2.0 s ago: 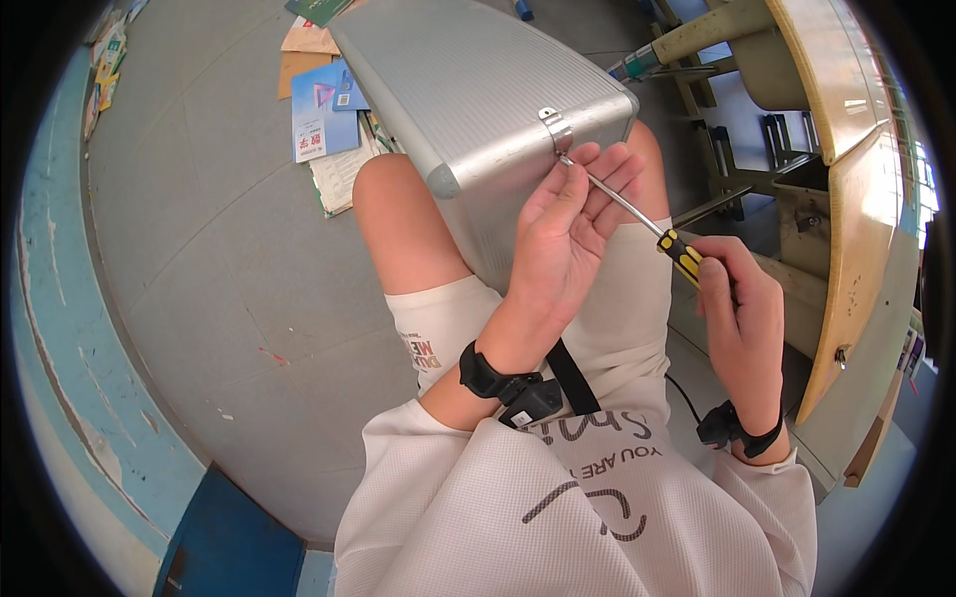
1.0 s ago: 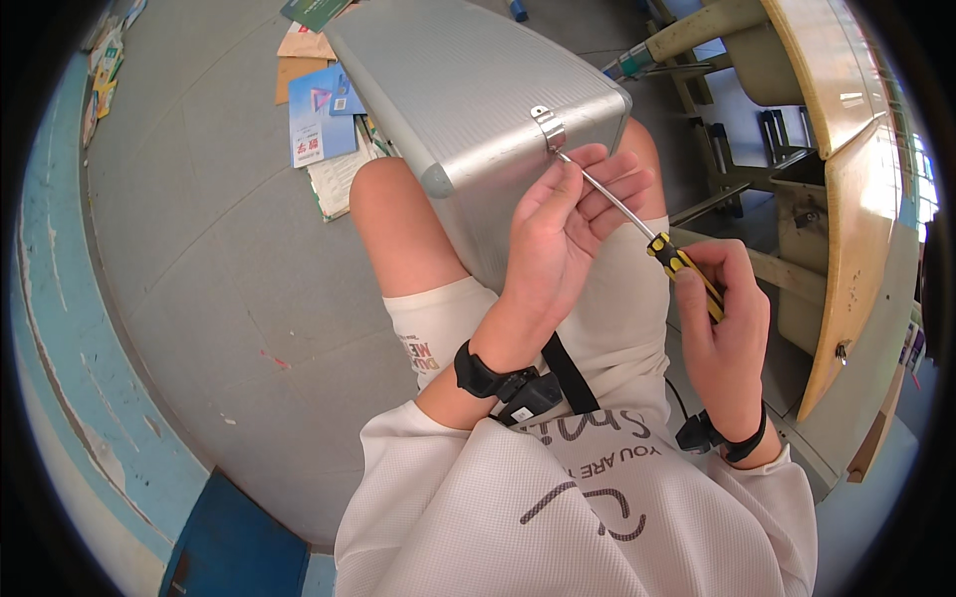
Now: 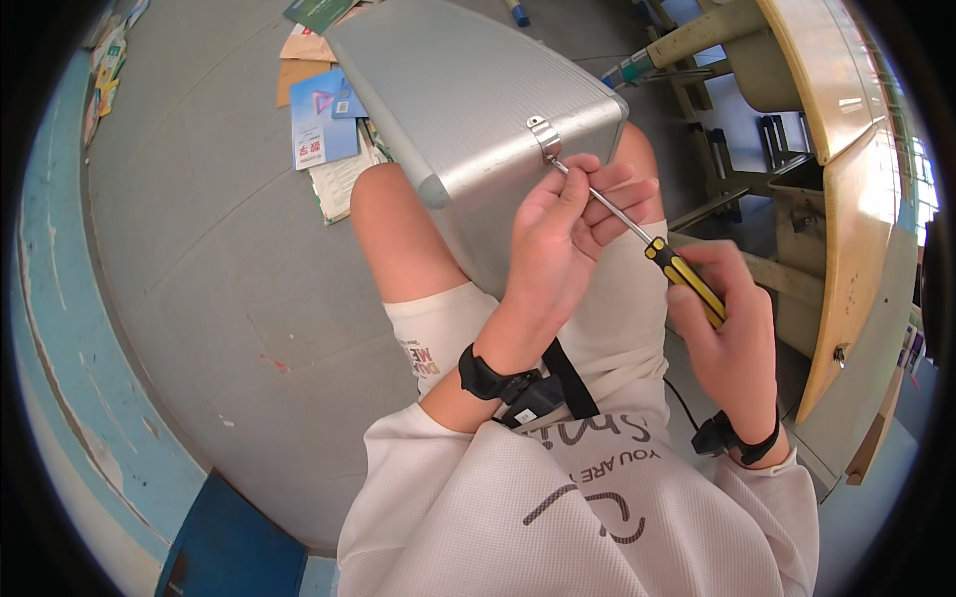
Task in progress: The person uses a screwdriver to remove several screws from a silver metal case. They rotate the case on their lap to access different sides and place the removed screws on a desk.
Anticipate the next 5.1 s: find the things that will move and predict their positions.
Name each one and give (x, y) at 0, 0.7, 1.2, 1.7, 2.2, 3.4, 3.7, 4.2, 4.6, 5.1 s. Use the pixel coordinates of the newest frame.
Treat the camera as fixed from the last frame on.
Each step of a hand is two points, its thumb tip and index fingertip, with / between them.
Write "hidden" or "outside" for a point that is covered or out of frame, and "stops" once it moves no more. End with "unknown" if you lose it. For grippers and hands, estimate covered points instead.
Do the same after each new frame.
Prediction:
yellow and black screwdriver: (657, 249) (658, 250) (658, 246) (641, 256) (508, 327) stops
small metal corner bracket: (544, 137) (544, 137) (544, 137) (544, 137) (544, 137) (549, 134) (598, 198) (670, 322) (750, 382) (842, 346)
small screw: (553, 161) (555, 161) (551, 160) (543, 161) (528, 156) hidden hidden hidden hidden hidden
left hand: (568, 170)/(599, 161) (562, 167)/(587, 157) (573, 171)/(591, 165) (552, 171)/(574, 162) (464, 236)/(488, 244) (558, 155)/(544, 122) (473, 157)/(457, 147) (649, 332)/(664, 307) (723, 374)/(736, 356) (684, 287)/(669, 291)
right hand: (685, 278)/(696, 266) (673, 271)/(688, 261) (670, 270)/(684, 248) (657, 285)/(661, 248) (550, 161)/(561, 176) (620, 224)/(629, 221) (823, 326)/(821, 328) (848, 311)/(845, 315) (759, 391)/(765, 378) (842, 361)/(844, 360)

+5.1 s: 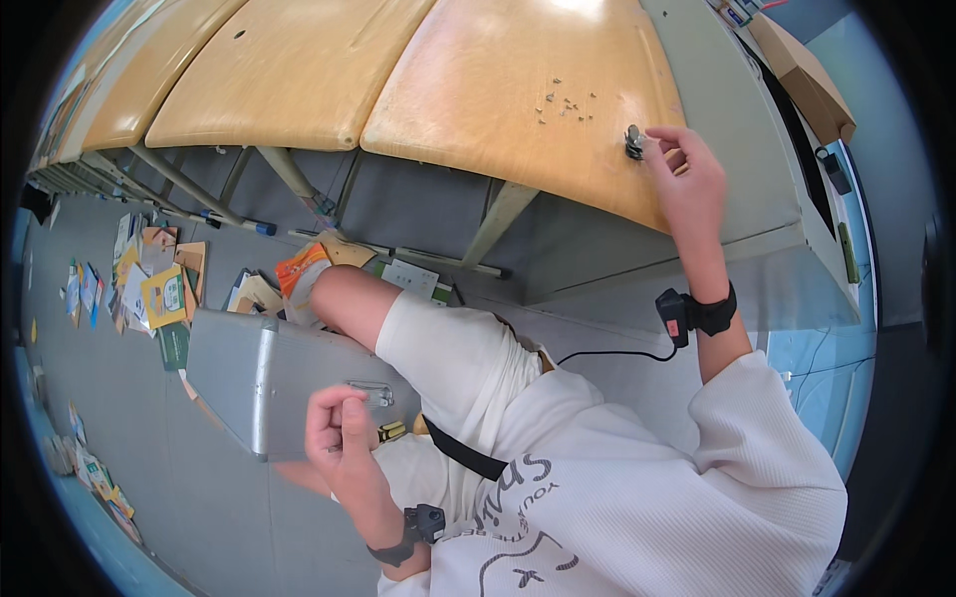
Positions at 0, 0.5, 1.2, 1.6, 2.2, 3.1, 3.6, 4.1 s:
silver metal case: (284, 384) (284, 384) (268, 379) (263, 370) (277, 362) (281, 355) (278, 364) (274, 369)
yellow and black screwdriver: (390, 431) (333, 417) (269, 396) (259, 389) (216, 323) (197, 295) (211, 301) (224, 306)
left hand: (351, 398)/(359, 402) (354, 449)/(365, 436) (283, 434)/(273, 404) (289, 431)/(279, 399) (293, 399)/(292, 394) (254, 386)/(252, 388) (223, 391)/(242, 406) (214, 407)/(239, 418)
right hand: (657, 143)/(660, 138) (429, 443)/(410, 427) (293, 385)/(261, 381) (285, 378)/(261, 374) (225, 330)/(214, 317) (200, 316)/(198, 303) (169, 302)/(167, 284) (234, 306)/(245, 308)

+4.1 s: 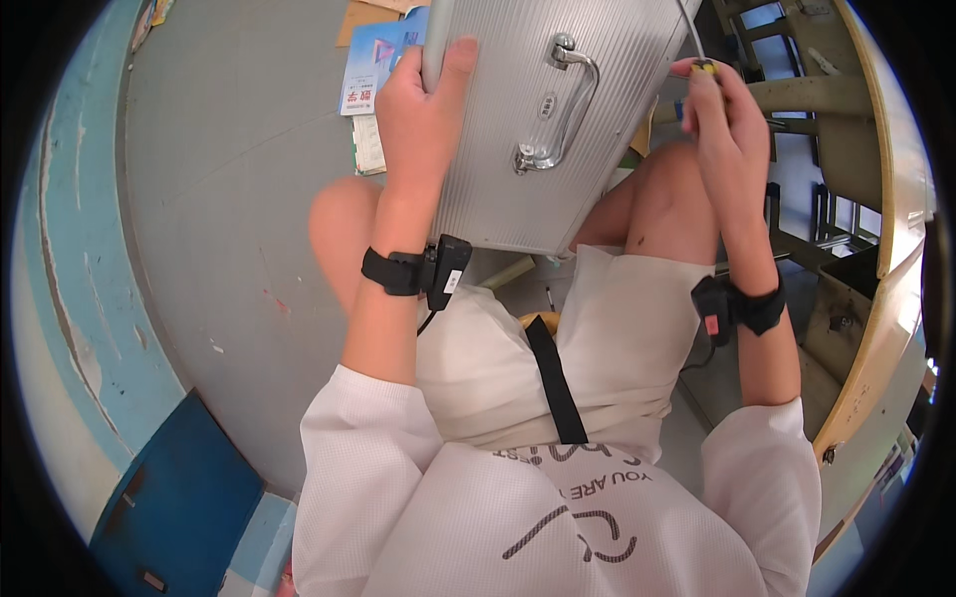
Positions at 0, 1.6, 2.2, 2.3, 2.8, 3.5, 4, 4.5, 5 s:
silver metal case: (545, 112) (558, 92) (526, 32) (524, 33) (517, 58) (472, 53) (489, 51) stops
yellow and black screwdriver: (704, 66) (661, 230) (658, 279) (671, 282) (693, 282) (685, 213) (596, 112) (588, 91) (589, 96)
left hand: (476, 43)/(450, 82) (544, 17)/(528, 30) (484, 121)/(453, 97) (484, 135)/(453, 111) (475, 174)/(444, 142) (416, 115)/(384, 99) (450, 99)/(435, 86) (458, 88)/(441, 72) (465, 92)/(443, 77)
right hand: (694, 75)/(674, 82) (660, 238)/(645, 242) (653, 283)/(644, 278) (667, 283)/(659, 279) (700, 277)/(682, 287) (656, 211)/(667, 209) (551, 115)/(564, 112) (549, 96)/(573, 91) (555, 101)/(566, 96)

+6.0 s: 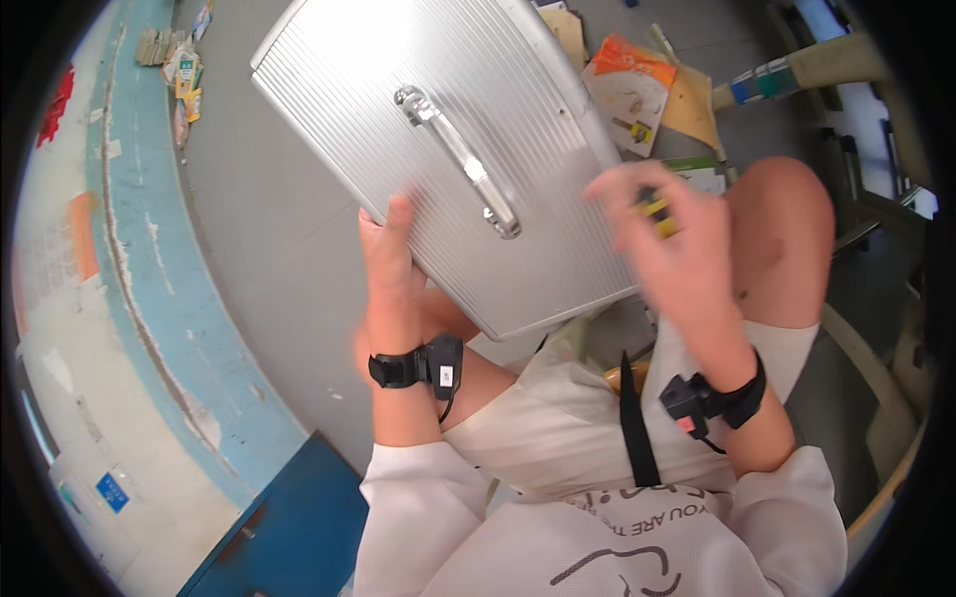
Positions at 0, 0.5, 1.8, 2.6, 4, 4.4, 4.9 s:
silver metal case: (456, 157) (447, 154) (452, 129) (499, 117) (441, 225) (450, 509) (470, 520)
yellow and black screwdriver: (651, 204) (611, 253) (638, 224) (622, 237) hidden hidden hidden
left hand: (406, 191)/(406, 170) (315, 173)/(342, 168) (321, 193)/(349, 208) (419, 147)/(441, 158) (149, 299)/(175, 262) unknown
right hand: (609, 194)/(599, 180) (583, 264)/(589, 242) (625, 227)/(624, 227) (602, 251)/(608, 236) unknown

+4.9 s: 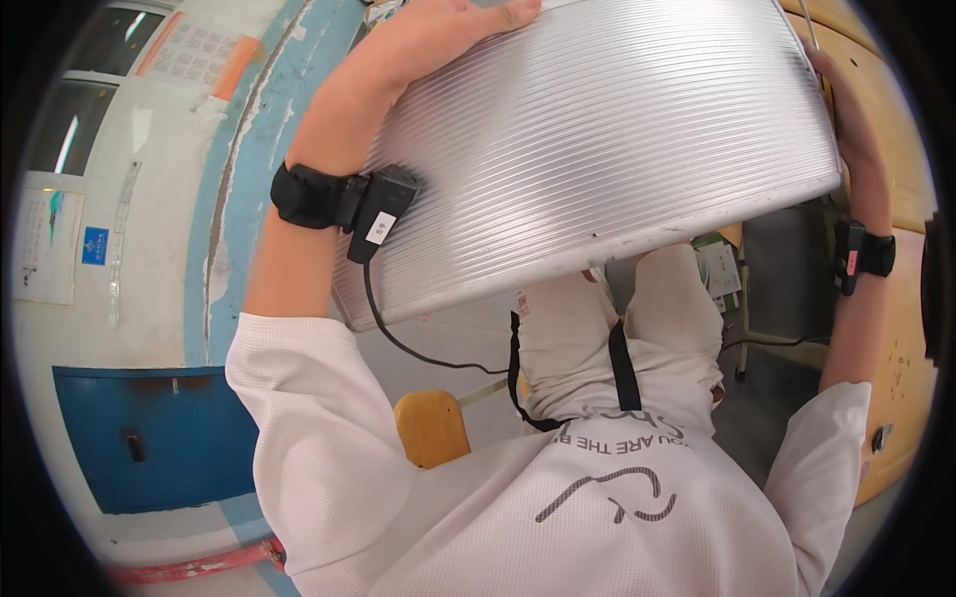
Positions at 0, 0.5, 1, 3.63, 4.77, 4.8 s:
silver metal case: (597, 142) (567, 134) (556, 145) (553, 82) (582, 107) (581, 109)
left hand: (535, 5)/(489, 56) (379, 85)/(378, 51) (380, 155)/(362, 116) (524, 57)/(496, 7) (373, 43)/(379, 39) (376, 36)/(381, 31)
right hand: (824, 58)/(799, 44) (779, 12)/(769, 21) (748, 8)/(748, 4) outside unknown

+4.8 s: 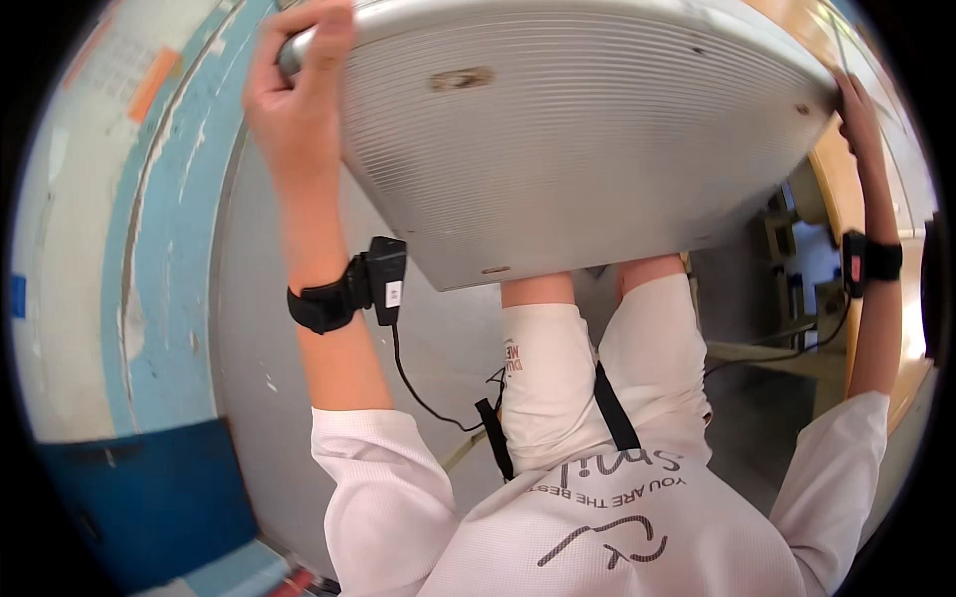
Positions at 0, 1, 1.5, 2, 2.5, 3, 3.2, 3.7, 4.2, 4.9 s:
silver metal case: (575, 142) (570, 121) (522, 142) (504, 136) (503, 135) (501, 134) (504, 133) (556, 132) (601, 98) (608, 92)
yellow and black screwdriver: (842, 63) (649, 114) (642, 304) (620, 317) (619, 310) (618, 303) (616, 299) (613, 305) (694, 202) (700, 137)
left hand: (330, 20)/(334, 16) outside outside outside outside outside outside (306, 1)/(304, 7) (325, 15)/(326, 23) (312, 53)/(315, 45)
right hand: (834, 61)/(829, 73) (652, 130)/(632, 164) (639, 304)/(626, 326) (621, 314)/(613, 333) (617, 305)/(610, 324) (618, 307)/(611, 327) (616, 308)/(608, 329) (618, 304)/(609, 322) (700, 212)/(687, 241) (719, 155)/(702, 196)

